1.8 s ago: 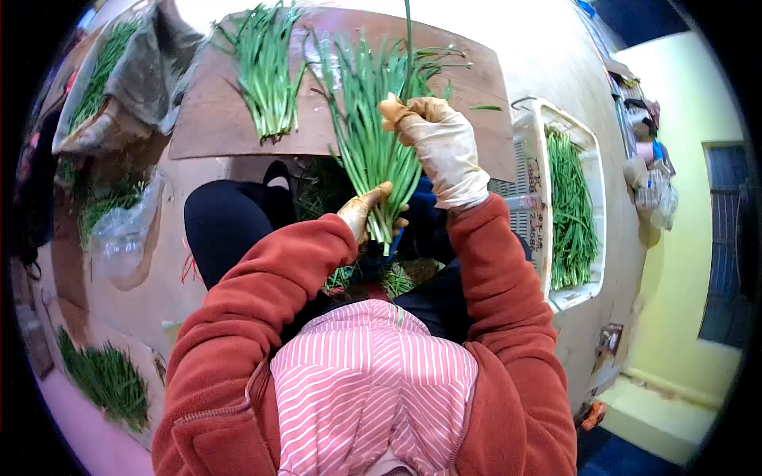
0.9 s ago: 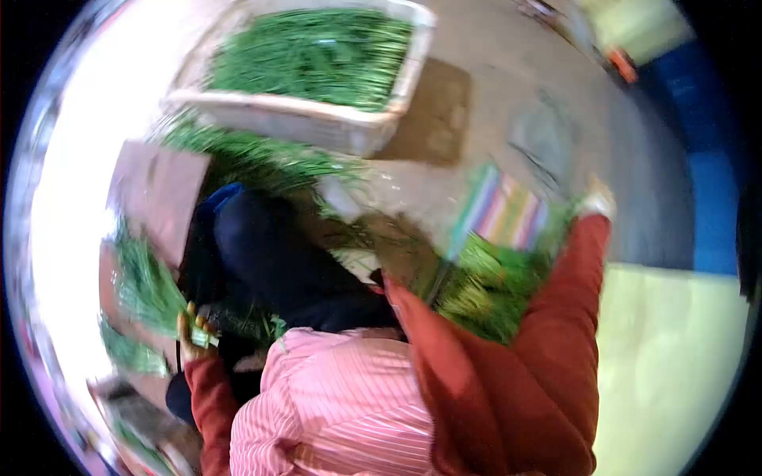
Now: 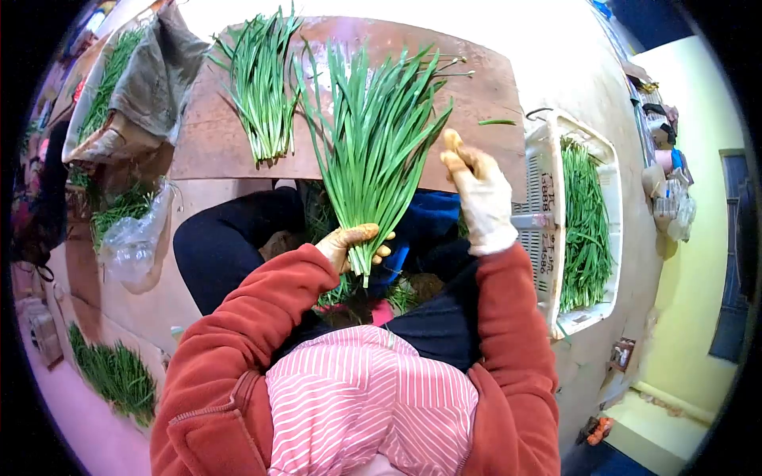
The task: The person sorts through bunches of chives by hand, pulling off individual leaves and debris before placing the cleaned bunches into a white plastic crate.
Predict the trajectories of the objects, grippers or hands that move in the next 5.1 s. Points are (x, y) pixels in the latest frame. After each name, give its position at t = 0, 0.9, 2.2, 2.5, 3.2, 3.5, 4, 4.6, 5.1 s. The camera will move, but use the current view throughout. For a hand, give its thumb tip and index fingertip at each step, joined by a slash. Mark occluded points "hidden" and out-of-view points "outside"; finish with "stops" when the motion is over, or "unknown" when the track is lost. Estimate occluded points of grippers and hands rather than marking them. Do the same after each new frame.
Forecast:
large bunch of green chives: (369, 149) (361, 156) (361, 145) (363, 150) (354, 153) (357, 154) (364, 153) (362, 157) (369, 151)
chive stalk with flower bud: hidden hidden hidden hidden hidden hidden (349, 166) (372, 167) hidden
right hand: (452, 158)/(456, 148) (372, 155)/(390, 165) (360, 172)/(364, 162) (367, 171)/(382, 178) (375, 168)/(387, 170) (379, 168)/(392, 175) (354, 207)/(353, 197) (375, 199)/(387, 198) (359, 214)/(362, 210)

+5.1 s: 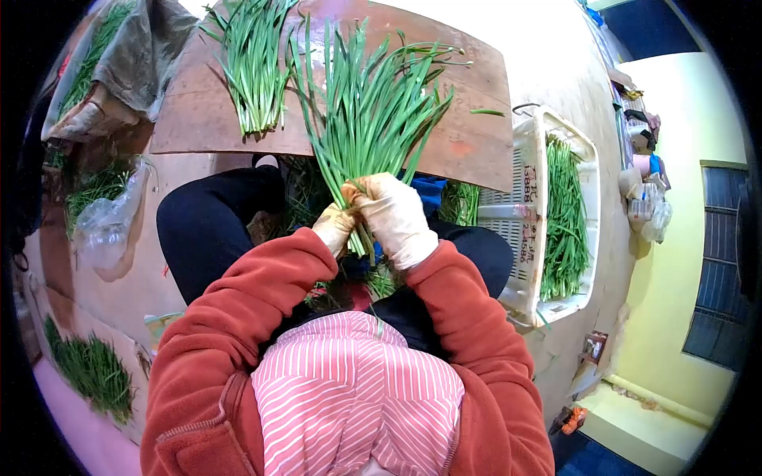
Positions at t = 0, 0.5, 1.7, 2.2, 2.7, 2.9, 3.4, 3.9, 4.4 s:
large bunch of green chives: (367, 129) (364, 139) (369, 143) (396, 143) (415, 131) (419, 126) (384, 146) (370, 146) (380, 147)
chive stalk with flower bud: hidden hidden (421, 132) (559, 270) hidden hidden hidden hidden hidden
left hand: (357, 205)/(371, 195) (359, 196)/(378, 196) (383, 207)/(387, 207) (376, 191)/(384, 196) (370, 176)/(384, 174) (393, 184)/(395, 181) (376, 222)/(381, 219) (376, 229)/(381, 226) (383, 237)/(387, 228)
right hand: (354, 192)/(356, 188) (501, 151)/(490, 151) (400, 142)/(405, 154) (583, 274)/(572, 255) (508, 429)/(495, 428) (508, 406)/(503, 409) (516, 248)/(520, 230) (397, 180)/(448, 155) (356, 198)/(393, 174)

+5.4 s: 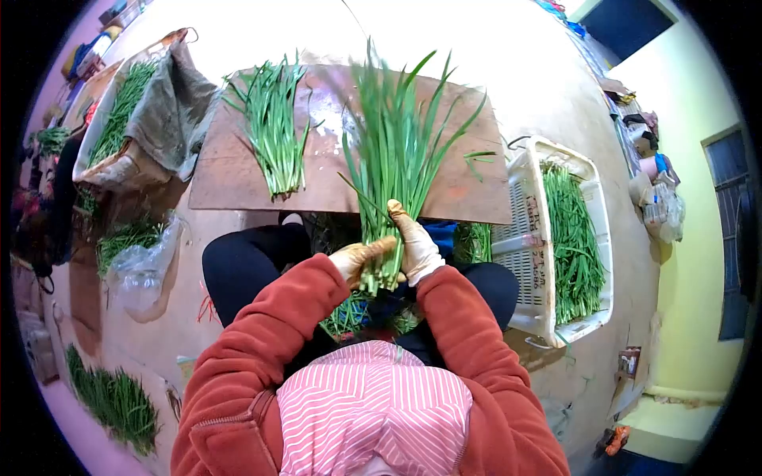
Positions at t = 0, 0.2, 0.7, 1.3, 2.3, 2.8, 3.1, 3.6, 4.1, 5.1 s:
large bunch of green chives: (391, 161) (385, 181) (384, 183) (375, 186) (388, 196) (384, 191) (380, 186) (371, 178) (380, 189) (377, 187)
left hand: (386, 239)/(399, 249) (388, 252)/(398, 261) (382, 258)/(396, 263) (385, 258)/(398, 262) (386, 256)/(396, 260) (383, 255)/(401, 262) (386, 256)/(403, 262) (386, 252)/(400, 258) (380, 245)/(400, 257) (385, 236)/(395, 251)
right hand: (399, 205)/(380, 213) (399, 218)/(390, 236) (395, 230)/(399, 255) (382, 189)/(389, 194) (586, 200)/(581, 195) (511, 219)/(512, 207) (404, 178)/(405, 173) (372, 178)/(378, 175) (408, 168)/(415, 158) (384, 132)/(386, 135)

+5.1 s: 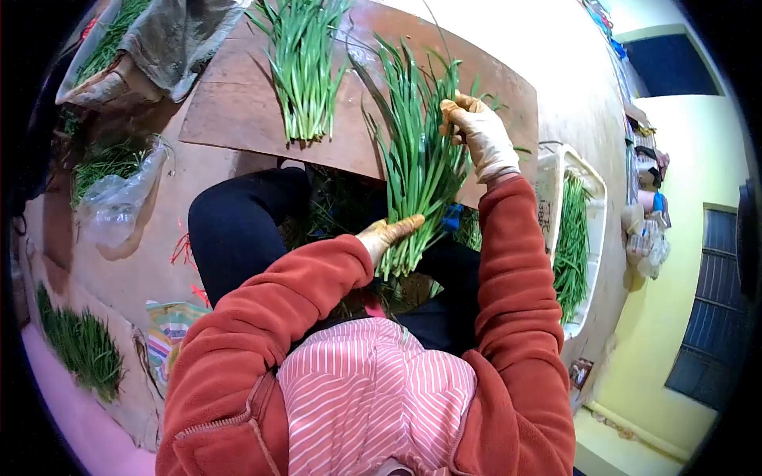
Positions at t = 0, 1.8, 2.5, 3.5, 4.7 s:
large bunch of green chives: (419, 161) (450, 186) (434, 171) (422, 167) (419, 171)
left hand: (418, 218)/(422, 235) (425, 213)/(421, 215) (420, 224)/(421, 232) (406, 216)/(420, 230) (397, 205)/(422, 219)
right hand: (448, 104)/(447, 108) (493, 457)/(494, 457) (508, 263)/(519, 250) (473, 151)/(489, 137) (438, 190)/(440, 217)

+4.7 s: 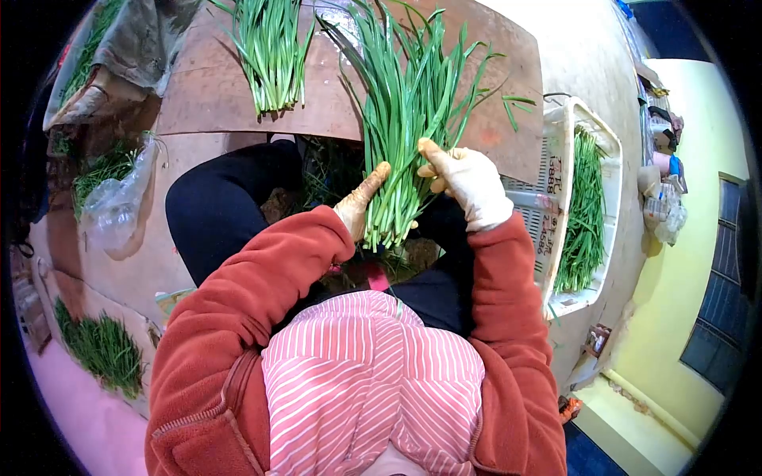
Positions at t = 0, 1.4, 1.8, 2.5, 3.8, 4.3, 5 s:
large bunch of green chives: (402, 129) (419, 134) (425, 127) (422, 122) (420, 127) (415, 131) (428, 131)
left hand: (380, 167)/(412, 181) (421, 195)/(430, 199) (426, 200)/(436, 194) (427, 201)/(429, 180) (419, 199)/(426, 195) (408, 183)/(428, 189) (422, 193)/(428, 195)
right hand: (422, 146)/(430, 177) (385, 303)/(390, 293) (432, 198)/(431, 203) (400, 170)/(416, 155) (463, 178)/(464, 171) (456, 149)/(457, 156) (463, 250)/(470, 241)

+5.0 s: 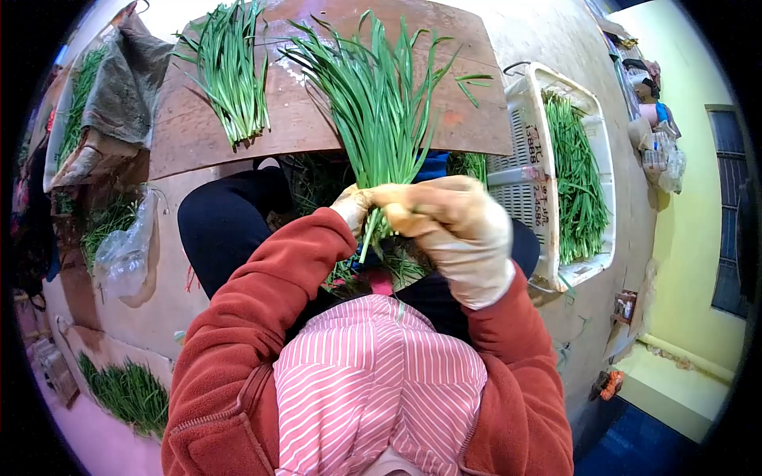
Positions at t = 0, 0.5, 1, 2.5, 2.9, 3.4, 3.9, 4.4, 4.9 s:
single flat chive leaf: hidden hidden (472, 195) (509, 174) hidden hidden hidden hidden hidden
short chive leaf scrap: hidden hidden hidden hidden hidden (425, 228) (407, 267) (479, 166) hidden
left hand: (388, 183)/(397, 185) (391, 188)/(403, 191) (394, 187)/(402, 188) (387, 188)/(398, 190) (391, 190)/(402, 193) (384, 181)/(406, 189) (399, 197)/(404, 199) (392, 197)/(399, 200) (395, 203)/(396, 197)
right hand: (407, 212)/(410, 201) (408, 169)/(427, 194) (446, 196)/(439, 199) (436, 179)/(442, 189) (427, 186)/(417, 198) (399, 235)/(405, 232) (378, 273)/(375, 261) (484, 192)/(497, 167) (361, 97)/(379, 93)

